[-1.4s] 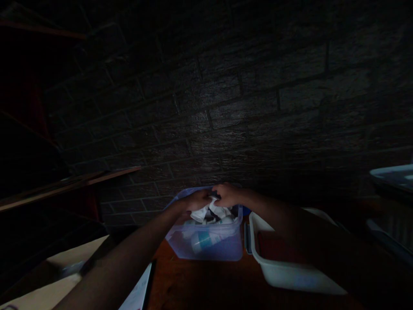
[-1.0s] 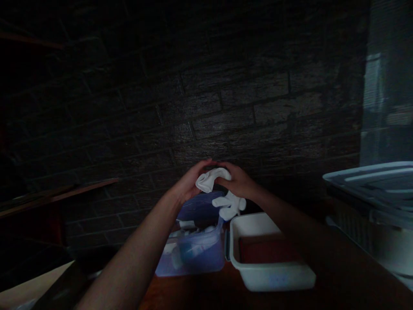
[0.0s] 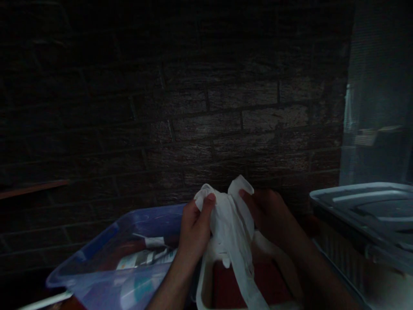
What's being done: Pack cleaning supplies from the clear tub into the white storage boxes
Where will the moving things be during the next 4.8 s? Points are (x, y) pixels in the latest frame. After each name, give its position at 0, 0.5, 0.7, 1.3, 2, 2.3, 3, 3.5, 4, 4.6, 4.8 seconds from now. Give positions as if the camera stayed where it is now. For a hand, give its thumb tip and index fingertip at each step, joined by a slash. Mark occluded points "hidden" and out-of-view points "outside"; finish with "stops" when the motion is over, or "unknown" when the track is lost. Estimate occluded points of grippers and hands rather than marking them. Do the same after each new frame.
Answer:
white disposable glove: (240, 220) (247, 239) (249, 239) (243, 230) (249, 230) (254, 219) (254, 242) (245, 254) (244, 240) (249, 231) (254, 232)
white disposable glove: (223, 226) (213, 246) (216, 250) (214, 244) (215, 265) (216, 265) (227, 262) (219, 254) (221, 258) (219, 251) (220, 243)
left hand: (213, 196)/(214, 209) (229, 204)/(232, 200) (231, 205)/(229, 198) (223, 200)/(219, 197) (248, 232)/(247, 219) (239, 220)/(238, 226) (243, 217)/(239, 211) (228, 204)/(227, 203) (233, 213)/(239, 209) (228, 204)/(224, 194) (222, 200)/(216, 184)
right hand: (241, 194)/(253, 216) (234, 202)/(231, 201) (238, 197)/(233, 200) (244, 184)/(249, 202) (243, 187)/(242, 193) (263, 174)/(259, 176) (232, 209)/(235, 213) (231, 207)/(229, 214) (238, 216)/(234, 209) (245, 193)/(243, 201) (252, 193)/(243, 194)

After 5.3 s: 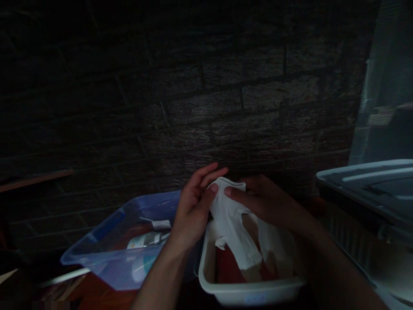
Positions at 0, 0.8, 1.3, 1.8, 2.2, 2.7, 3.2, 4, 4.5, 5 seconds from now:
white disposable glove: (274, 241) (264, 237) (271, 225) (276, 229) (278, 230) (274, 232) (272, 232) (270, 240) (261, 247) (262, 249)
white disposable glove: (234, 226) (230, 209) (247, 199) (252, 194) (253, 197) (250, 198) (244, 201) (245, 210) (211, 221) (211, 223)
left hand: (219, 184)/(217, 166) (215, 181)/(208, 170) (246, 209)/(253, 212) (248, 222)/(245, 216) (240, 208)/(241, 221) (245, 215)/(249, 196) (243, 223)/(247, 223) (243, 202)/(242, 187) (206, 185)/(210, 186) (196, 182)/(200, 180)
right hand: (227, 191)/(231, 204) (239, 172)/(249, 194) (259, 154)/(257, 172) (279, 146)/(273, 170) (287, 144)/(280, 164) (264, 151)/(261, 170) (265, 151)/(261, 170) (243, 171)/(248, 188) (225, 198)/(225, 207) (227, 213)/(229, 204)

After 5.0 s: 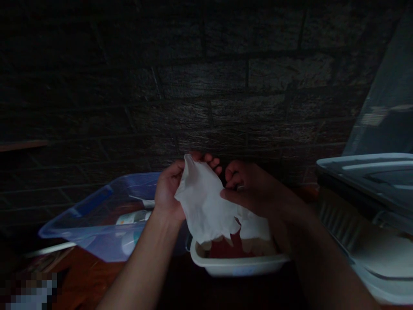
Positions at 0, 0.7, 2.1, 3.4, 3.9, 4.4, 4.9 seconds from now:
white disposable glove: (256, 229) (253, 212) (250, 191) (246, 208) (243, 210) (238, 194) (247, 205)
white disposable glove: (205, 202) (208, 190) (237, 244) (222, 227) (222, 227) (222, 227) (230, 216)
left hand: (191, 159)/(196, 157) (200, 157)/(203, 154) (214, 231)/(219, 230) (192, 200)/(196, 199) (194, 200)/(199, 198) (195, 200)/(199, 199) (228, 188)/(228, 186)
right hand: (222, 194)/(225, 185) (229, 190)/(230, 172) (253, 144)/(253, 144) (243, 168)/(232, 168) (238, 173)/(224, 173) (241, 178)/(231, 168) (235, 174)/(233, 175)

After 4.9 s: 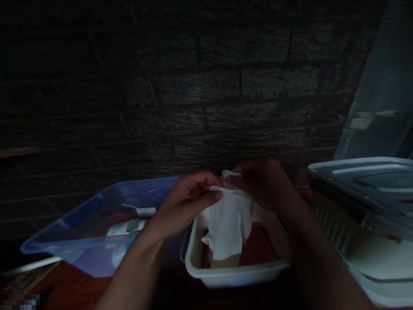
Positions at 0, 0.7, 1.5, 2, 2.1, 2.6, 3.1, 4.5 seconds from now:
white disposable glove: (243, 211) (228, 214) (215, 211) (222, 198) (224, 201) (243, 214) (237, 217) (223, 193)
white disposable glove: (225, 224) (223, 216) (211, 213) (218, 199) (220, 202) (240, 215) (234, 218) (220, 190)
left hand: (224, 195)/(223, 193) (219, 180)/(217, 179) (208, 172)/(207, 173) (208, 168)/(205, 159) (214, 171)/(210, 160) (240, 201)/(239, 185) (242, 200)/(243, 192) (191, 164)/(191, 158)
right hand: (230, 180)/(229, 182) (229, 180)/(226, 171) (227, 179)/(228, 186) (228, 172)/(232, 152) (223, 180)/(227, 151) (226, 170)/(231, 175) (224, 175)/(224, 180) (241, 224)/(234, 205)

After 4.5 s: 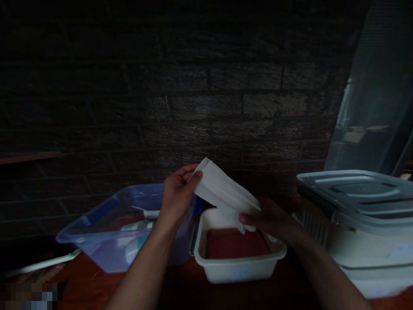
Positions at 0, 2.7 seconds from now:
white disposable glove: (227, 195) (237, 230)
white disposable glove: (225, 192) (235, 231)
left hand: (203, 171)/(201, 166) (222, 239)/(227, 237)
right hand: (242, 219)/(236, 205) (246, 236)/(246, 228)

